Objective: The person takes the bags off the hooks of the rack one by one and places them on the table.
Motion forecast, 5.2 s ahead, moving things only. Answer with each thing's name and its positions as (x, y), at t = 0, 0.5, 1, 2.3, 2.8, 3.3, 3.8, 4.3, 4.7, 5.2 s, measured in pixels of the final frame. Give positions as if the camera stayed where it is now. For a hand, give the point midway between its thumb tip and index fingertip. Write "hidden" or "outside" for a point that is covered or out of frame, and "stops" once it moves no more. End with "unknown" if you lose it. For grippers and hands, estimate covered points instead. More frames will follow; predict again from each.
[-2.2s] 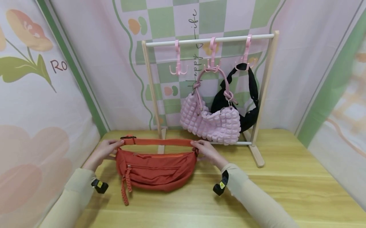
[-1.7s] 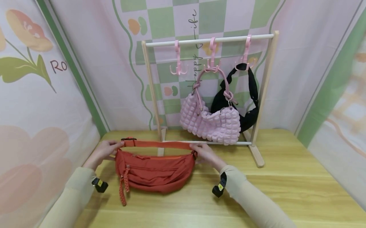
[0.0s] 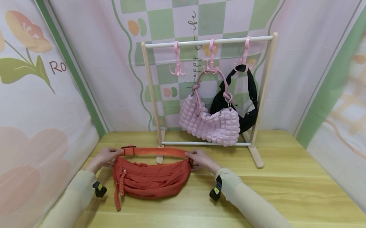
left hand: (129, 152) (132, 154) (133, 155) (131, 157) (131, 153) (136, 144) (144, 137) (154, 130) (161, 124) (168, 114)
right hand: (194, 156) (195, 157) (196, 156) (197, 157) (199, 154) (204, 147) (210, 139) (219, 131) (226, 125) (232, 118)

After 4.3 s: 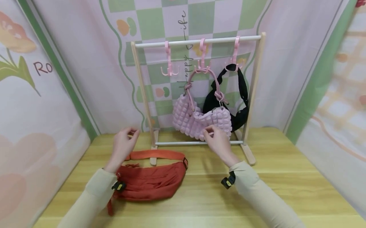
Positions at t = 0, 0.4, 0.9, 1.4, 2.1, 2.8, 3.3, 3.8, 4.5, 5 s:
left hand: (147, 131) (153, 125) (160, 115) (164, 105) (172, 90) (178, 82) (182, 75) (188, 69) (194, 60) (197, 55)
right hand: (211, 130) (218, 124) (224, 116) (228, 109) (230, 100) (230, 92) (228, 90) (227, 88) (227, 85) (227, 84)

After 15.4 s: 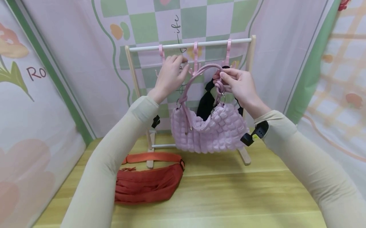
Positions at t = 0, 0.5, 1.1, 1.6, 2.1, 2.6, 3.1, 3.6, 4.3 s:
pink quilted handbag: (209, 134) (209, 137) (209, 140) (209, 142) (209, 145) (208, 148) (208, 152) (209, 155) (208, 158)
left hand: (196, 64) (196, 75) (198, 89) (199, 101) (199, 103) (198, 105) (200, 108) (201, 111) (199, 114)
right hand: (225, 73) (225, 75) (224, 79) (229, 80) (233, 84) (235, 90) (237, 93) (240, 96) (240, 104)

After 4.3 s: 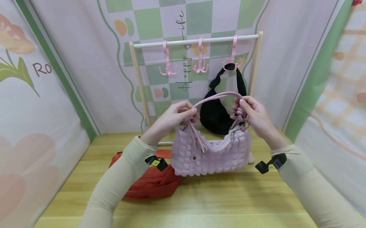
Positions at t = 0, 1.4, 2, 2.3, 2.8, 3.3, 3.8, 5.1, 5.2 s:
left hand: (203, 112) (197, 112) (194, 111) (193, 110) (192, 111) (191, 111) (192, 119) stops
right hand: (245, 102) (245, 111) (246, 115) (245, 117) (247, 124) (251, 120) (253, 121) (258, 121) (258, 121)

